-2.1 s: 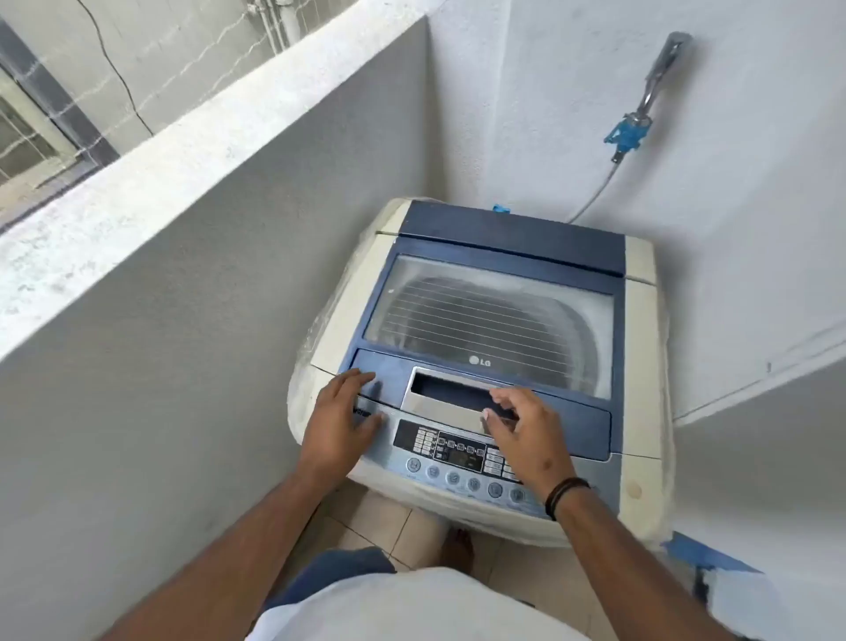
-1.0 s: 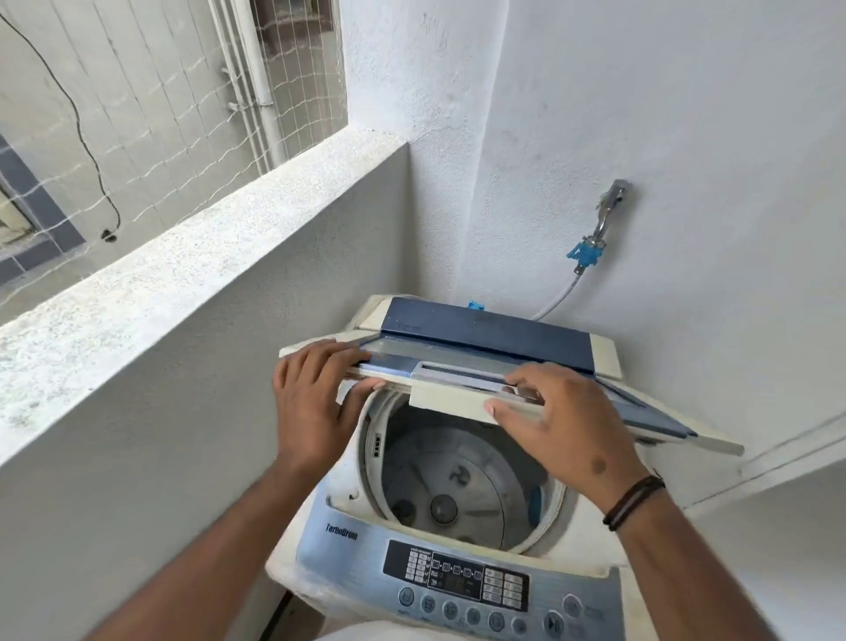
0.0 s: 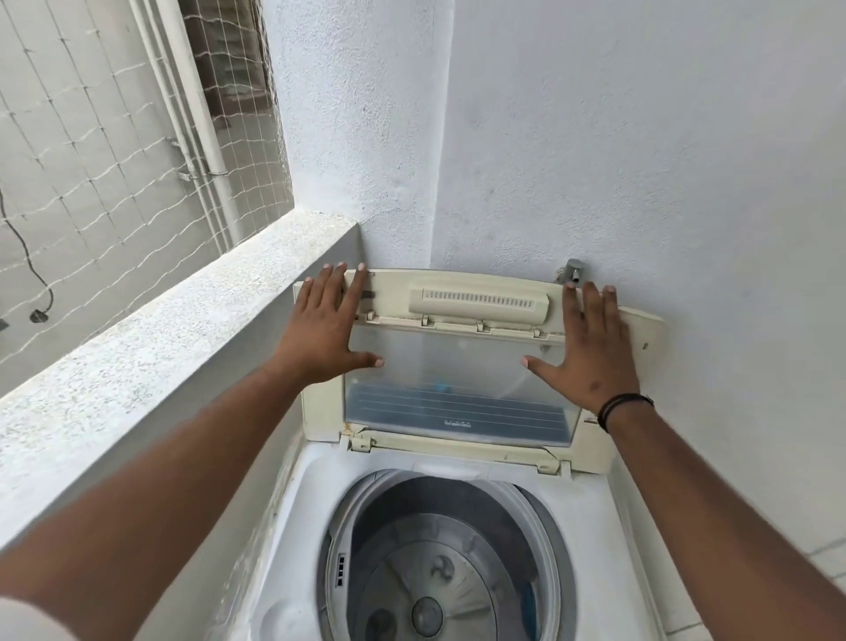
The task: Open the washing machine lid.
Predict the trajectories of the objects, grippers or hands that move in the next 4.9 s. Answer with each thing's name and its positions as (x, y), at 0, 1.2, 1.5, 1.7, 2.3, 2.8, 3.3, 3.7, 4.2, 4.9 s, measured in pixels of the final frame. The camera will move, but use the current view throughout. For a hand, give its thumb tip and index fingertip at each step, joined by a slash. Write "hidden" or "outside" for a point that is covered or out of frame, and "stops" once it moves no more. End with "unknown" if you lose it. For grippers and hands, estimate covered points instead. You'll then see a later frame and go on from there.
left hand: (384, 356)/(356, 264) (363, 406)/(337, 339) (362, 414)/(340, 348) (363, 416)/(340, 351) (397, 443)/(377, 422) (421, 468)/(419, 478) (424, 458)/(425, 472) (423, 460)/(426, 472) (365, 513)/(357, 512) outside
right hand: (524, 359)/(574, 287) (552, 428)/(598, 365) (548, 437)/(583, 378) (549, 439)/(583, 379) (507, 466)/(541, 429) (491, 465)/(493, 482) (483, 465)/(473, 480) (483, 465)/(478, 480) (535, 513)/(522, 519) outside

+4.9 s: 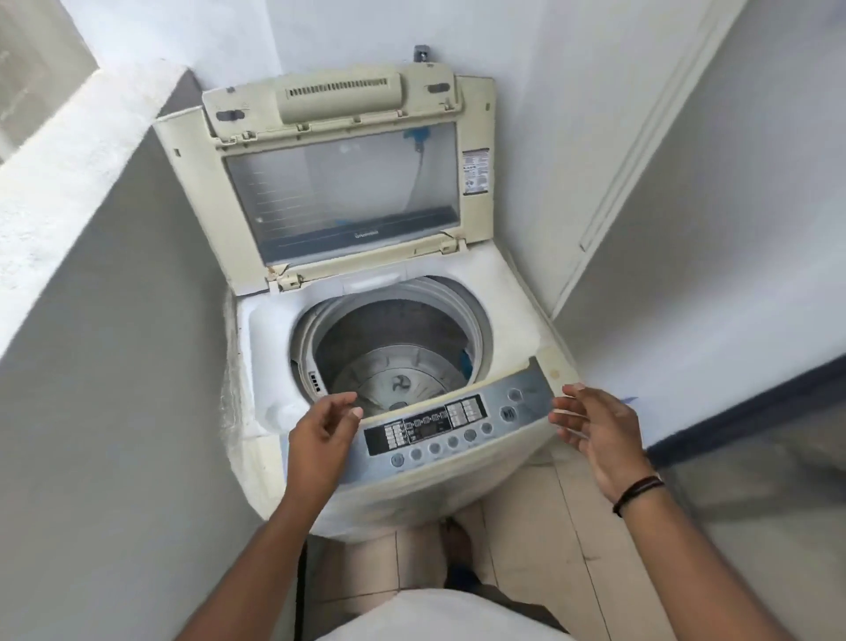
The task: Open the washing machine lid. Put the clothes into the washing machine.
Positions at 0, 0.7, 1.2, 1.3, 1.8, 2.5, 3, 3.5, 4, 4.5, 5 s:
left hand: (356, 414)/(356, 402) outside outside outside outside outside outside outside outside outside outside
right hand: (571, 391)/(562, 390) outside outside outside outside outside outside outside outside outside outside

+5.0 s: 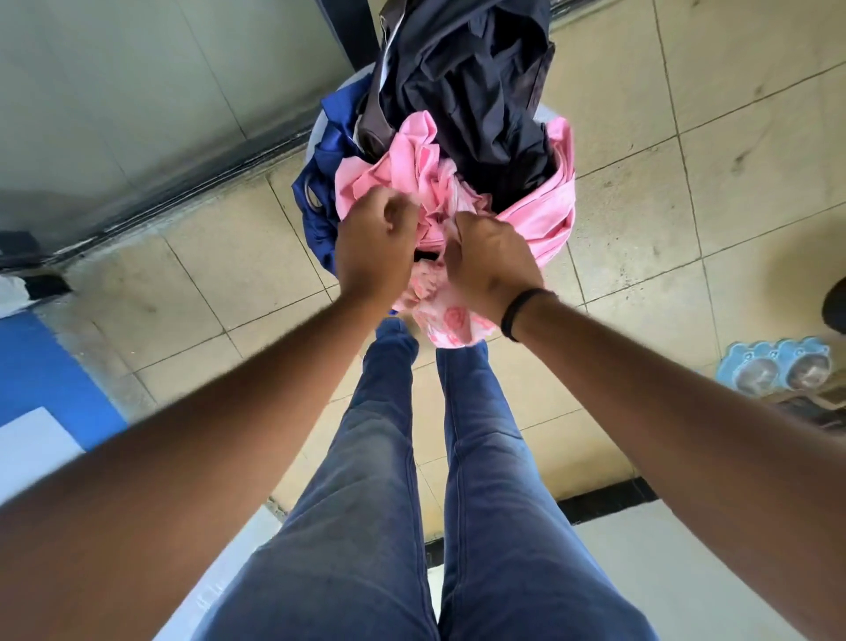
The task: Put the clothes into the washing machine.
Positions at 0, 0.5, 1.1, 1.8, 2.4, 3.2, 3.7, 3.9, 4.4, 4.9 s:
pink patterned garment: (443, 293) (472, 323) (482, 291) (491, 309) (426, 311) (416, 354) (402, 390) (258, 333) hidden hidden
left hand: (411, 198)/(409, 219) (459, 264)/(458, 262) (442, 207)/(454, 207) (475, 290)/(459, 301) (421, 255)/(437, 287) (436, 391)/(429, 395) (406, 435)/(374, 454) (290, 367)/(286, 357) outside unknown
right hand: (456, 233)/(457, 235) (471, 268)/(482, 280) (472, 190)/(471, 200) (488, 231)/(489, 226) (444, 323)/(437, 312) (454, 350)/(454, 341) (420, 322)/(414, 328) (320, 423)/(278, 391) unknown

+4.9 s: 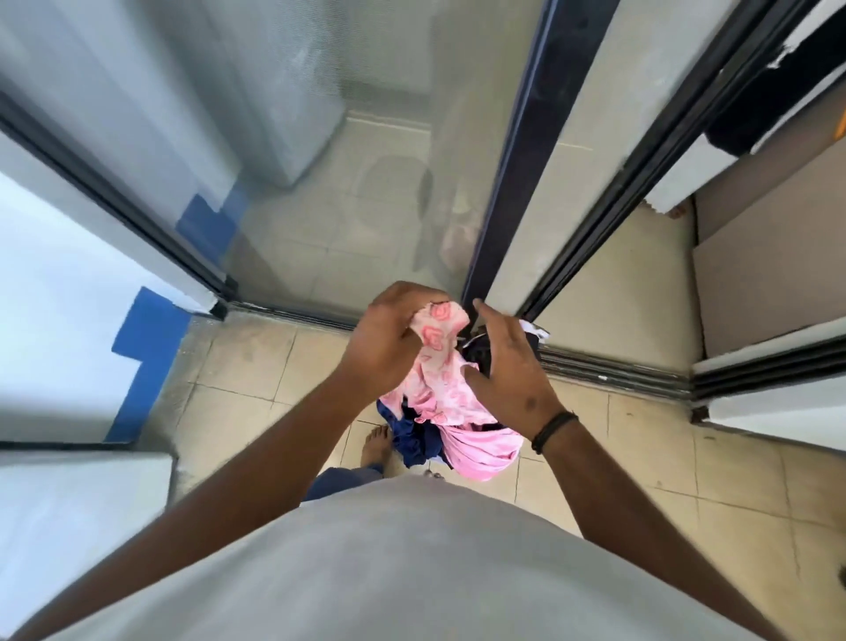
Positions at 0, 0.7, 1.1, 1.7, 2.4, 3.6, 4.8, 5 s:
pink patterned garment: (436, 370) (170, 407) outside outside outside outside outside outside
left hand: (407, 331)/(441, 299) (3, 457)/outside outside outside outside outside outside outside
right hand: (467, 370)/(477, 307) (169, 329)/(196, 340) outside outside outside outside outside outside

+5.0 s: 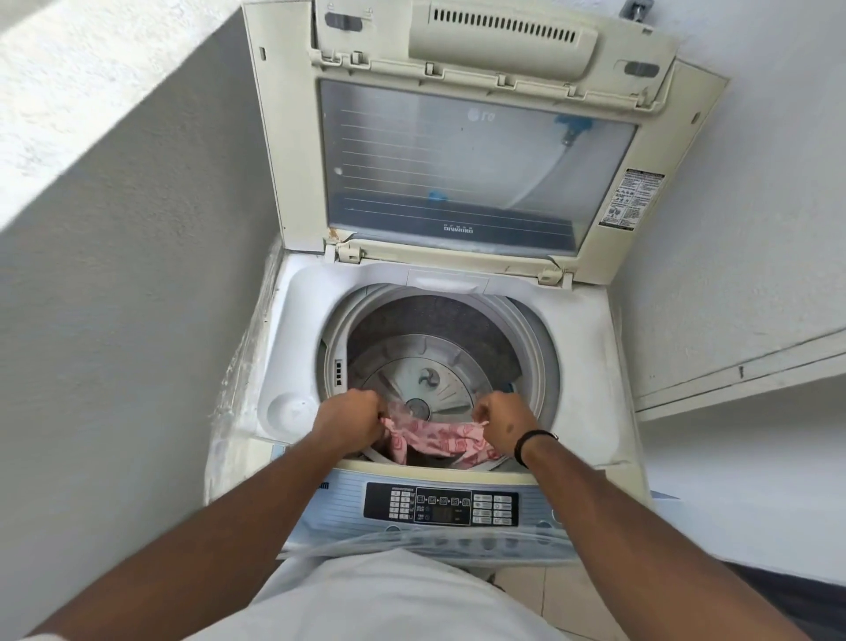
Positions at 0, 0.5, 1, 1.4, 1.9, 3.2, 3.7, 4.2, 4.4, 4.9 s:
pink patterned garment: (436, 436) (422, 393) (475, 453) hidden hidden hidden hidden hidden hidden hidden
left hand: (376, 423)/(385, 416) (402, 382)/(387, 332) (466, 452)/(471, 440) outside outside outside outside outside outside outside
right hand: (499, 428)/(473, 423) (500, 381)/(499, 347) (599, 490)/(597, 472) outside outside outside outside outside outside outside

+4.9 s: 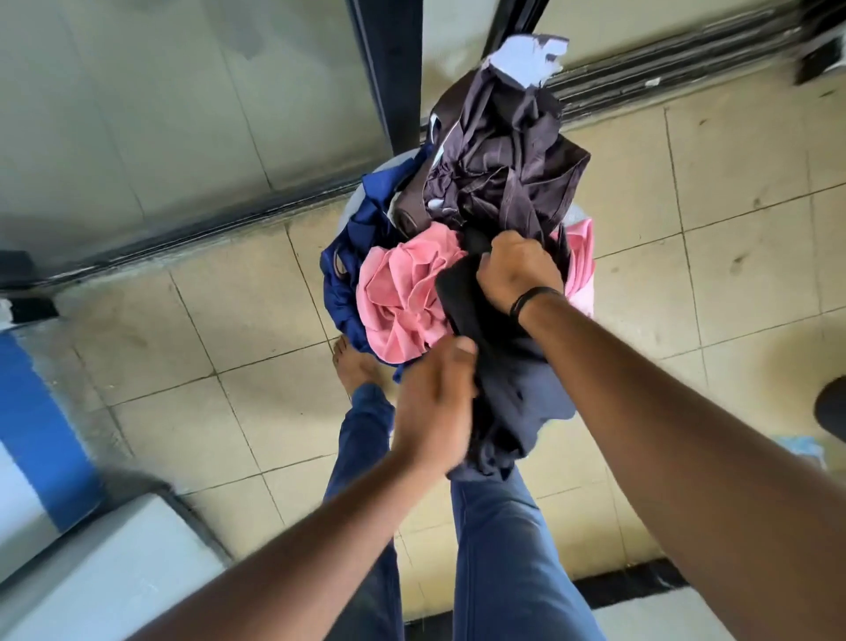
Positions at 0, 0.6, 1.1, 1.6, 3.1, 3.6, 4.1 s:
black garment: (509, 370) (491, 405) (479, 391) (480, 373) (501, 434) (446, 389) (432, 438)
left hand: (462, 339)/(467, 380) (494, 294)/(496, 317) (496, 454)/(515, 487) (506, 342)/(472, 330) (536, 347)/(519, 382) unknown
right hand: (492, 256)/(502, 253) (498, 299)/(516, 321) (507, 333)/(503, 328) (449, 488)/(417, 529) (508, 283)/(517, 296) (329, 497)/(371, 518) (459, 328)/(491, 329)

